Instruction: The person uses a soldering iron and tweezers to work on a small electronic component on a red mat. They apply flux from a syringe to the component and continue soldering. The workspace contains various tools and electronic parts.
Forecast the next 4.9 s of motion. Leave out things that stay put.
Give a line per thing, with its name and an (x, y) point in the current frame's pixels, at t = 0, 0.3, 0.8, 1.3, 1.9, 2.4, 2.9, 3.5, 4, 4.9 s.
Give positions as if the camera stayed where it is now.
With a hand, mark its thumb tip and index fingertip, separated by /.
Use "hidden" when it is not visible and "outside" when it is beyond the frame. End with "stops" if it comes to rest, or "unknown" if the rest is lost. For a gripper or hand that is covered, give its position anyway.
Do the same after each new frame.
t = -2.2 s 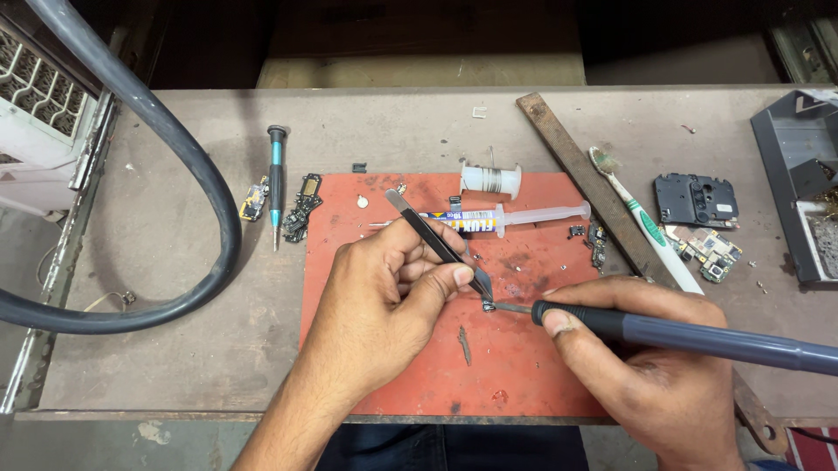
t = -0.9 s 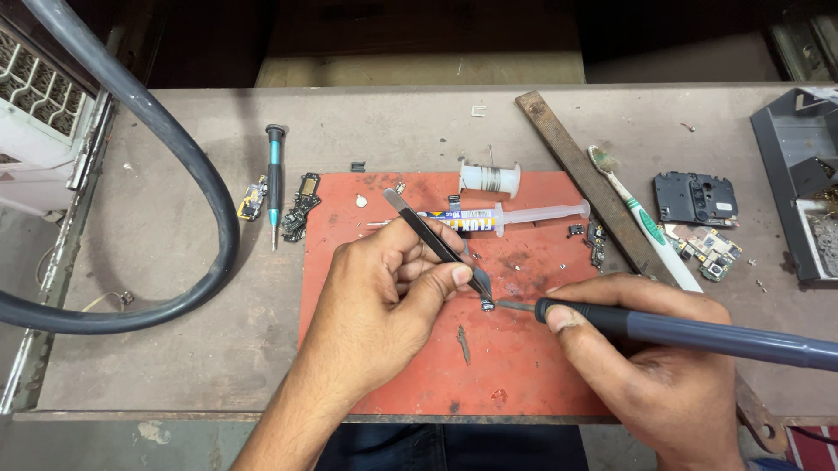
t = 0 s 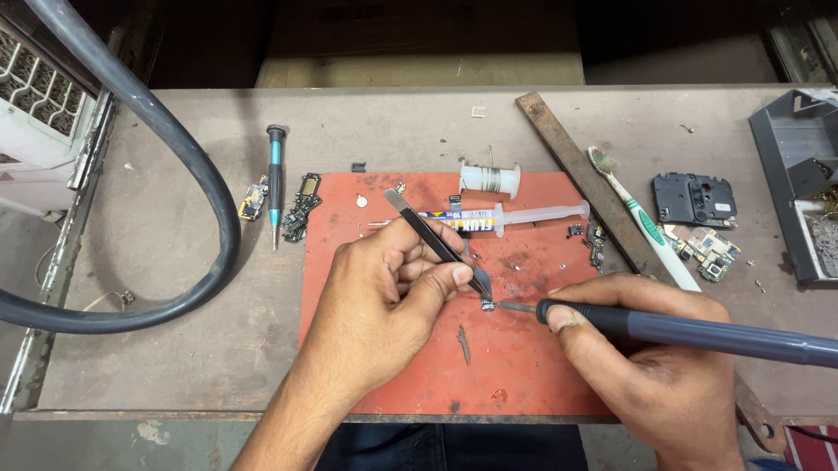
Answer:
blue-grey soldering iron: (670, 330) (670, 331) (671, 332) (673, 329) (668, 330) (668, 333) (665, 333) (671, 331) (691, 323) (708, 316)
black metal tweezers: (433, 241) (433, 241) (433, 241) (434, 241) (433, 241) (435, 242) (436, 242) (435, 240) (383, 186) (454, 287)
left hand: (456, 270)/(454, 261) (455, 269)/(453, 261) (456, 271)/(454, 262) (456, 273)/(452, 264) (455, 269)/(456, 256) (458, 269)/(459, 258) (457, 270)/(458, 260) (455, 268)/(460, 250) (419, 220)/(422, 196) (453, 307)/(446, 272)
right hand: (564, 319)/(560, 305) (565, 319)/(561, 305) (565, 318)/(561, 305) (566, 314)/(563, 301) (559, 315)/(557, 299) (562, 322)/(557, 304) (559, 326)/(552, 304) (559, 316)/(559, 292) (584, 300)/(579, 282) (607, 284)/(594, 266)

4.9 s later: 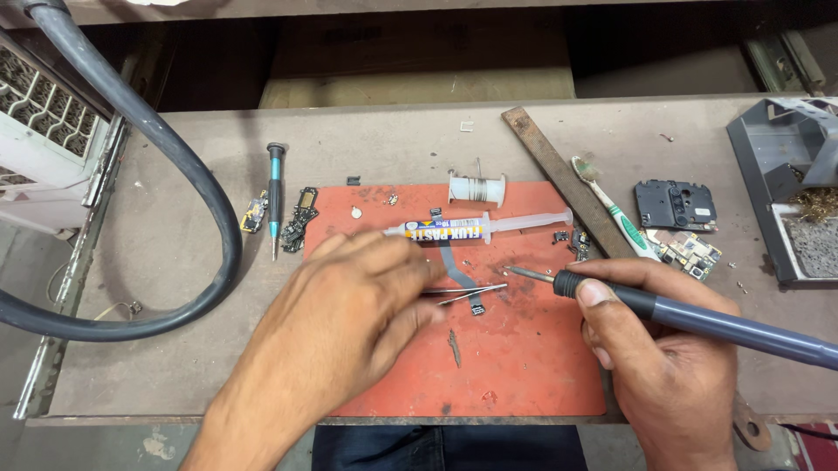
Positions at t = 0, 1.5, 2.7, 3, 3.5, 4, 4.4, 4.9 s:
blue-grey soldering iron: (686, 318) (687, 319) (678, 326) (679, 329) (676, 328) (669, 329) stops
black metal tweezers: (443, 296) (441, 302) (524, 239) (541, 248) (527, 247) stops
flux paste syringe: (477, 228) (443, 181) (426, 183) stops
left hand: (442, 315)/(434, 281) (423, 215)/(412, 191) (492, 237)/(492, 237) (528, 243)/(524, 236) (437, 213)/(448, 195) (422, 256)/(428, 226) (447, 253)/(435, 198) (432, 230)/(428, 220)
right hand: (590, 289)/(578, 273) (585, 292)/(574, 278) (579, 306)/(568, 286) (578, 310)/(568, 292) (576, 311)/(570, 293) (572, 308)/(562, 287) stops

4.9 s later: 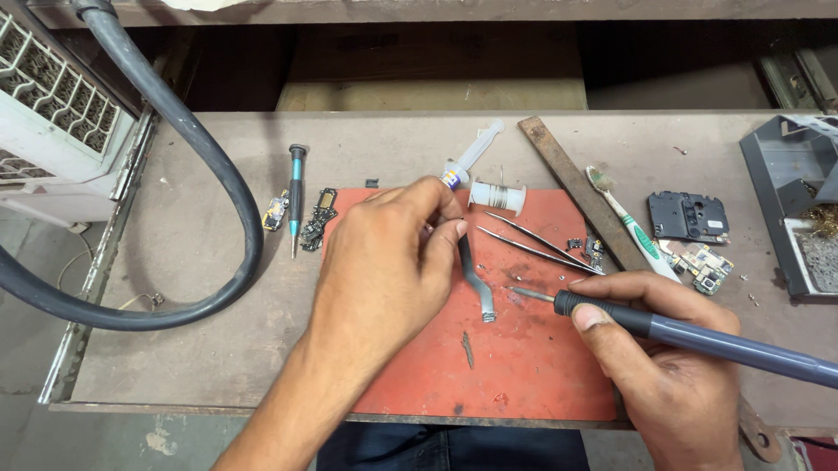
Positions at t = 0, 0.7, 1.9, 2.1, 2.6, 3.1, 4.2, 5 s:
blue-grey soldering iron: (682, 335) (639, 252) (450, 183) (441, 181) (436, 180) (433, 182) (448, 178) (625, 256)
dark flex ribbon cable: (469, 271) (417, 189) (322, 206) (319, 203) (328, 195) stops
small circuit board with yellow patch: (275, 212) (275, 212) (275, 212) (275, 212) (275, 212) (267, 213) (260, 217) (475, 269)
left hand: (451, 229)/(447, 219) (334, 199)/(321, 171) (246, 244)/(231, 229) (231, 250)/(228, 229) (215, 261)/(218, 240) (219, 263)/(216, 235) (217, 250)/(201, 235) (431, 298)/(444, 278)
right hand: (584, 311)/(579, 291) (564, 251)/(558, 212) (351, 194)/(356, 181) (346, 194)/(351, 182) (341, 195)/(347, 179) (338, 199)/(343, 186) (352, 190)/(354, 172) (571, 258)/(568, 228)

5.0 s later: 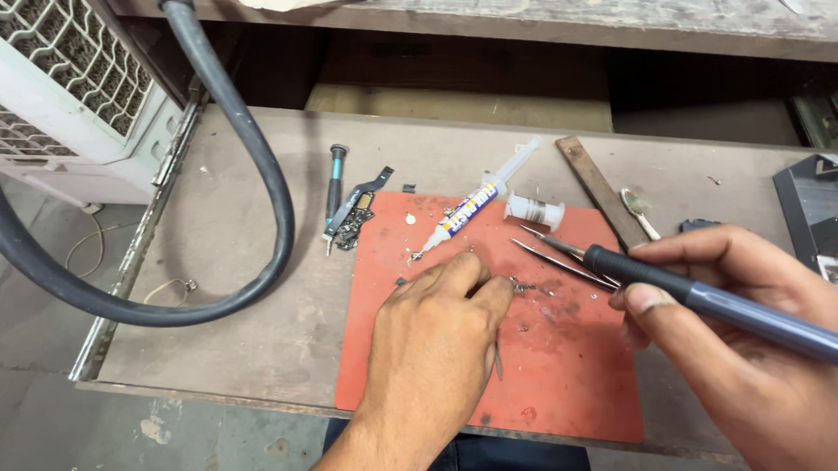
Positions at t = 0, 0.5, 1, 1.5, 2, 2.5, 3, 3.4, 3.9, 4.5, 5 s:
blue-grey soldering iron: (700, 297) (714, 330) (725, 347) (739, 368) (733, 360) (732, 360) (741, 359) (761, 358) (764, 356) (759, 359) (757, 360)
flux paste syringe: (487, 191) (487, 191) (487, 191) (487, 191) (487, 191) (487, 191) (487, 191) (540, 184) (531, 148) (481, 211) (483, 224)
small circuit board with yellow patch: (516, 285) (535, 288) (554, 292) (561, 294) (555, 295) stops
left hand: (482, 311)/(498, 293) (509, 298)/(517, 269) (534, 306)/(540, 280) (542, 305)/(546, 282) (539, 303)/(542, 285) (528, 301)/(541, 277) (530, 296)/(543, 272) (528, 196)/(527, 180) (524, 166)/(513, 141) (488, 233)/(401, 99) (494, 241)/(405, 125)
right hand: (639, 291)/(638, 259) (645, 322)/(637, 284) (669, 329)/(642, 290) (633, 337)/(633, 303) (626, 327)/(628, 310) (625, 325)/(626, 305) (632, 321)/(631, 301) (650, 316)/(646, 298) (653, 311)/(647, 293) (648, 315)/(645, 298) (645, 317)/(643, 298)

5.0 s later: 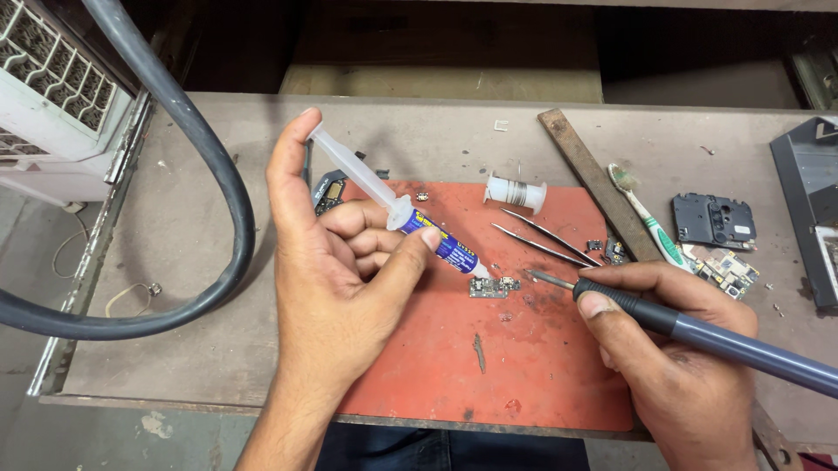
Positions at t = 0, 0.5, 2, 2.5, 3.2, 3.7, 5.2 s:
blue-grey soldering iron: (699, 335) (695, 334) (713, 309) (743, 304) (702, 347) (697, 347) (669, 366)
flux paste syringe: (409, 218) (413, 226) (431, 238) (414, 219) (409, 227) (405, 226) (419, 232)
left hand: (419, 236)/(305, 119) (421, 243)/(315, 127) (438, 256)/(327, 122) (421, 239)/(293, 114) (416, 238)/(302, 134) (416, 232)/(297, 138) (428, 245)/(313, 144)
right hand: (589, 299)/(587, 278) (587, 302)/(586, 281) (618, 247)/(628, 208) (653, 242)/(670, 186) (599, 305)/(590, 291) (594, 308)/(588, 290) (560, 330)/(564, 311)

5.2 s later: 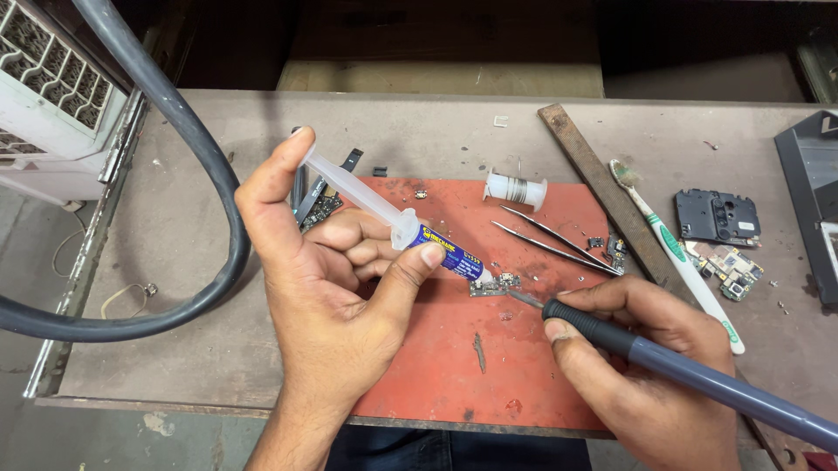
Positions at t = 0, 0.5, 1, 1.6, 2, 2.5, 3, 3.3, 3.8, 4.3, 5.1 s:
blue-grey soldering iron: (668, 366) (665, 365) (661, 361) (676, 358) (659, 354) (645, 358) (660, 353) (662, 353) (675, 353) (672, 362) (663, 361)
flux paste syringe: (414, 233) (414, 237) (413, 246) (405, 240) (401, 246) (389, 248) (421, 218) (420, 222) (397, 232) (393, 243) (411, 245)
left hand: (423, 246)/(304, 145) (421, 249)/(304, 151) (424, 257)/(297, 157) (415, 252)/(287, 154) (413, 262)/(281, 161) (401, 260)/(265, 158) (432, 231)/(310, 132) (433, 232)/(303, 130) (406, 251)/(270, 155) (405, 251)/(263, 160) (424, 252)/(294, 155)
right hand: (558, 330)/(562, 310) (560, 328)/(564, 309) (554, 320)/(561, 301) (571, 313)/(574, 294) (556, 299)/(567, 274) (552, 310)/(564, 276) (565, 302)/(575, 280) (567, 301)/(577, 279) (571, 306)/(578, 282) (564, 324)/(565, 298) (555, 321)/(560, 302)

